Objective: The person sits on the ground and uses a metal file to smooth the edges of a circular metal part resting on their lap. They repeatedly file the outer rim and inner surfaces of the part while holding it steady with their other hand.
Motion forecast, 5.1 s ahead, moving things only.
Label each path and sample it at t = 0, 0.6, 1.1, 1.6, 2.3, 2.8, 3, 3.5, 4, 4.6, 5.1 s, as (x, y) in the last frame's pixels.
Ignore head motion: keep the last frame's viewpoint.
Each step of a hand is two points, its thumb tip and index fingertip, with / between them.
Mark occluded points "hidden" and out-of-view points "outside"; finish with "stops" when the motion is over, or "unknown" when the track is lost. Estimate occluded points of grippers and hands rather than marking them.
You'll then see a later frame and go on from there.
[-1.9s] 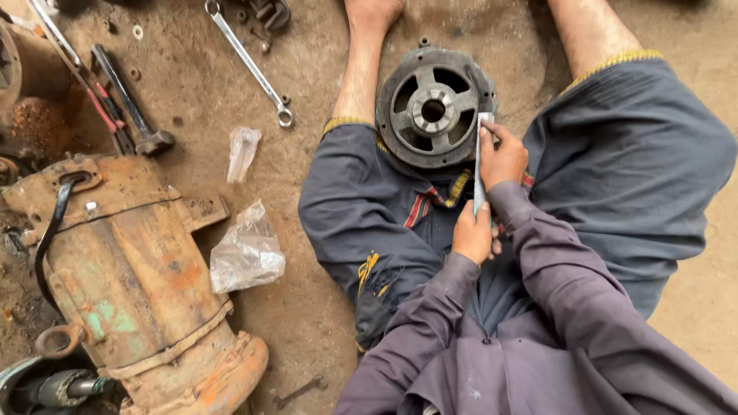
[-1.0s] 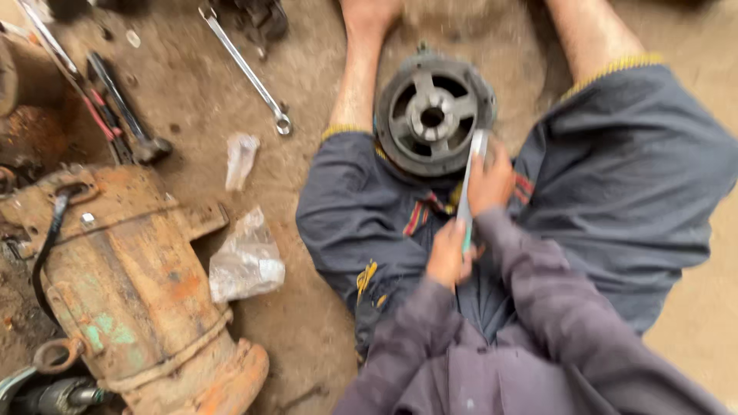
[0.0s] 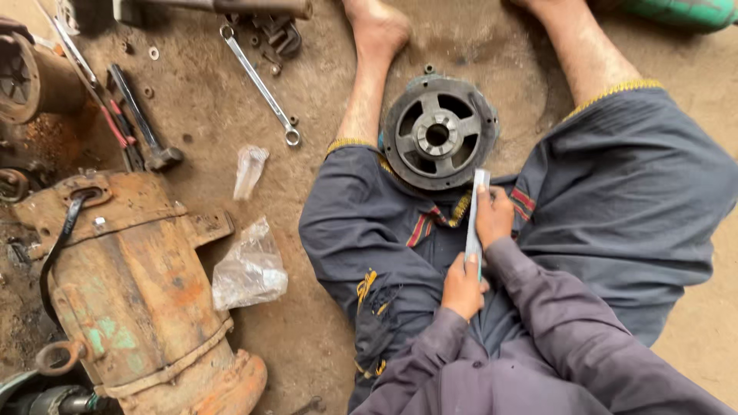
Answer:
flat metal file with green handle: (475, 225) (478, 221) (466, 221) (458, 221) (472, 207) (479, 213) (481, 215) (486, 180) (487, 220) (486, 213) (489, 196)
left hand: (472, 249)/(483, 258) (476, 245)/(487, 255) (460, 250)/(461, 248) (450, 250)/(457, 260) (469, 247)/(477, 258) (475, 243)/(482, 250) (479, 238)/(487, 246) (493, 223)/(499, 234) (489, 239)/(500, 249) (490, 236)/(501, 244) (497, 222)/(505, 230)
right hand: (481, 178)/(485, 180) (480, 173)/(484, 177) (473, 178)/(471, 183) (469, 183)/(467, 189) (481, 177)/(478, 183) (487, 169)/(485, 174) (487, 169)/(484, 170) (490, 151)/(489, 161) (487, 162)/(487, 173) (486, 161)/(486, 165) (486, 150)/(487, 155)

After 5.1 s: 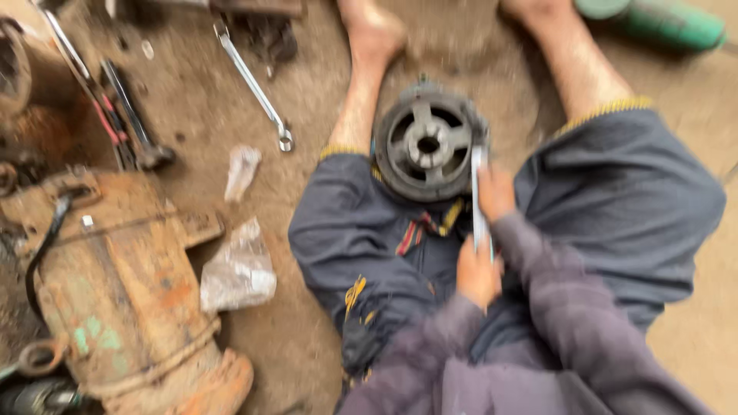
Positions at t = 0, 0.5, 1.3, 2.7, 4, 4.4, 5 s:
flat metal file with green handle: (480, 204) (486, 171) (512, 171) (521, 248) (544, 249) (485, 236) (453, 253)
round spoked metal housing: (428, 144) (428, 144) (431, 142) (438, 145) (439, 151) stops
left hand: (486, 231)/(494, 238) (491, 199)/(501, 206) (428, 178)/(386, 182) (455, 181)/(455, 175) (472, 183)/(471, 163) (484, 271)/(485, 275) (443, 284)/(451, 286)
right hand: (479, 158)/(480, 163) (486, 130)/(489, 147) (506, 101)/(496, 118) (499, 207)/(505, 196) (545, 221)/(535, 210) (489, 212)/(491, 200) (460, 219)/(458, 218)

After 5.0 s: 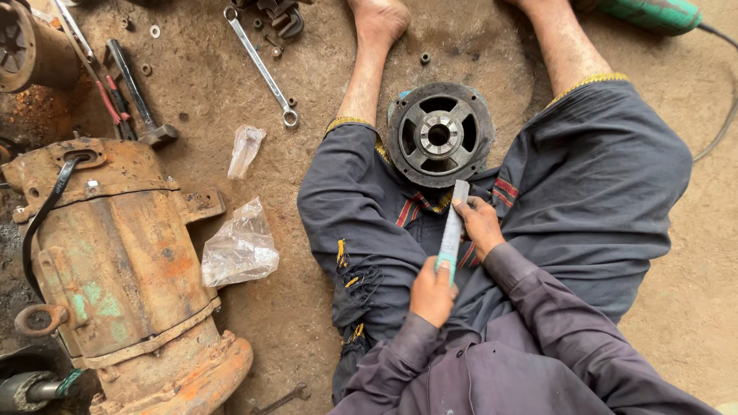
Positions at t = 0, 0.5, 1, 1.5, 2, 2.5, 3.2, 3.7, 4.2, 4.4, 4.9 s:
flat metal file with green handle: (452, 233) (460, 222) (467, 197) (468, 225) (472, 212) (476, 192) (461, 224) (441, 234) (464, 223) (464, 221) (447, 214)
left hand: (443, 260)/(450, 264) (453, 248)/(464, 258) (450, 225)/(456, 239) (463, 251)/(469, 262) (467, 241)/(476, 252) (477, 240)/(472, 232) (454, 244)/(463, 243) (433, 258)/(446, 258) (459, 249)/(473, 259) (458, 244)/(472, 253) (434, 233)/(428, 242)
right hand: (458, 202)/(455, 202) (461, 194)/(457, 195) (476, 163)/(477, 170) (470, 180)/(471, 185) (475, 165)/(483, 171) (482, 151)/(486, 156) (469, 179)/(472, 184) (440, 195)/(444, 195) (464, 186)/(470, 184) (466, 181)/(471, 183) (459, 181)/(462, 185)

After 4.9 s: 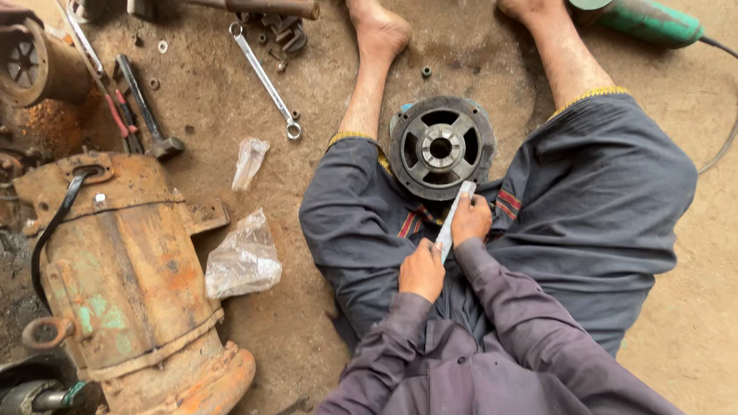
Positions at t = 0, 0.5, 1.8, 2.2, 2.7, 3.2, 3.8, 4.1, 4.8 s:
flat metal file with green handle: (451, 225) (447, 221) (460, 239) (439, 235) (452, 205) (445, 228) (463, 214) (469, 210) (476, 186)
left hand: (438, 245)/(431, 253) (431, 236)/(422, 243) (455, 253)/(450, 259) (426, 250)/(419, 258) (431, 217)/(424, 219) (426, 244)/(417, 247) (455, 243)/(442, 233) (463, 247)/(455, 242) (469, 209)/(465, 217)
right hand: (463, 191)/(466, 195) (469, 187)/(471, 192) (475, 197)/(478, 203) (457, 200)/(455, 210) (477, 184)/(473, 190) (466, 196)/(462, 206) (477, 183)/(480, 190) (479, 178)/(484, 189) (480, 146)/(490, 156)

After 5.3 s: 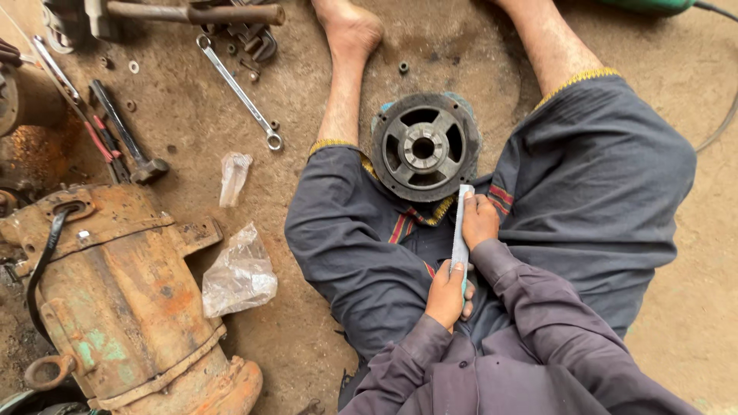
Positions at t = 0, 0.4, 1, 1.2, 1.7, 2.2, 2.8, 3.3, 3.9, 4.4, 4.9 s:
flat metal file with green handle: (460, 240) (467, 212) (470, 218) (470, 223) (465, 234) (464, 218) (467, 210) (468, 222) (473, 221) (472, 200) (480, 216)
left hand: (460, 261)/(473, 265) (464, 254)/(473, 259) (468, 242)/(475, 239) (471, 247)/(480, 246) (465, 260)/(472, 262) (463, 243)/(469, 246) (467, 244)/(473, 246) (466, 247)/(475, 247) (473, 247)/(482, 244) (477, 234)/(484, 233) (480, 237)/(487, 235)
right hand: (469, 185)/(469, 191) (475, 176)/(479, 183) (477, 166)/(484, 174) (474, 165)/(478, 172) (469, 197)/(478, 192) (467, 178)/(471, 181) (472, 178)/(474, 186) (470, 180)/(474, 190) (478, 178)/(481, 184) (478, 169)/(478, 174) (482, 165)/(483, 171)

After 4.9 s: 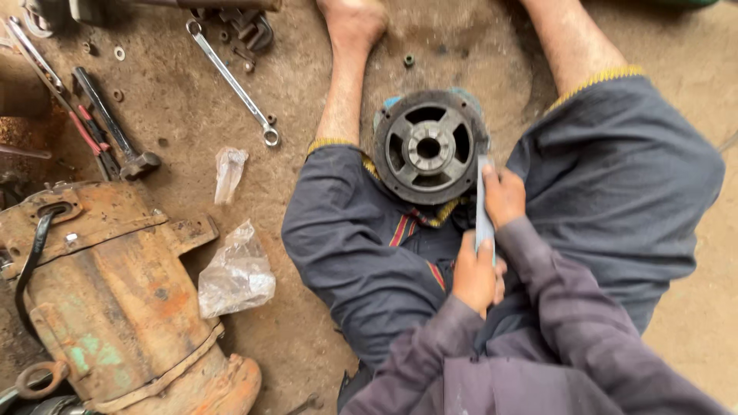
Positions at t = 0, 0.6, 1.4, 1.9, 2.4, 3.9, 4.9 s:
flat metal file with green handle: (483, 214) (481, 211) (457, 231) (469, 219) (469, 234) (470, 225) (470, 205)
left hand: (483, 238)/(490, 235) (486, 241)/(490, 238) (456, 254)/(460, 252) (468, 242)/(473, 236) (471, 252)/(477, 246) (476, 244)/(480, 233) (474, 228)/(477, 226)
right hand: (487, 161)/(487, 167) (487, 164)/(487, 174) (470, 185)/(467, 195) (482, 174)/(479, 186) (476, 181)/(474, 193) (482, 168)/(482, 181) (478, 173)/(477, 180)

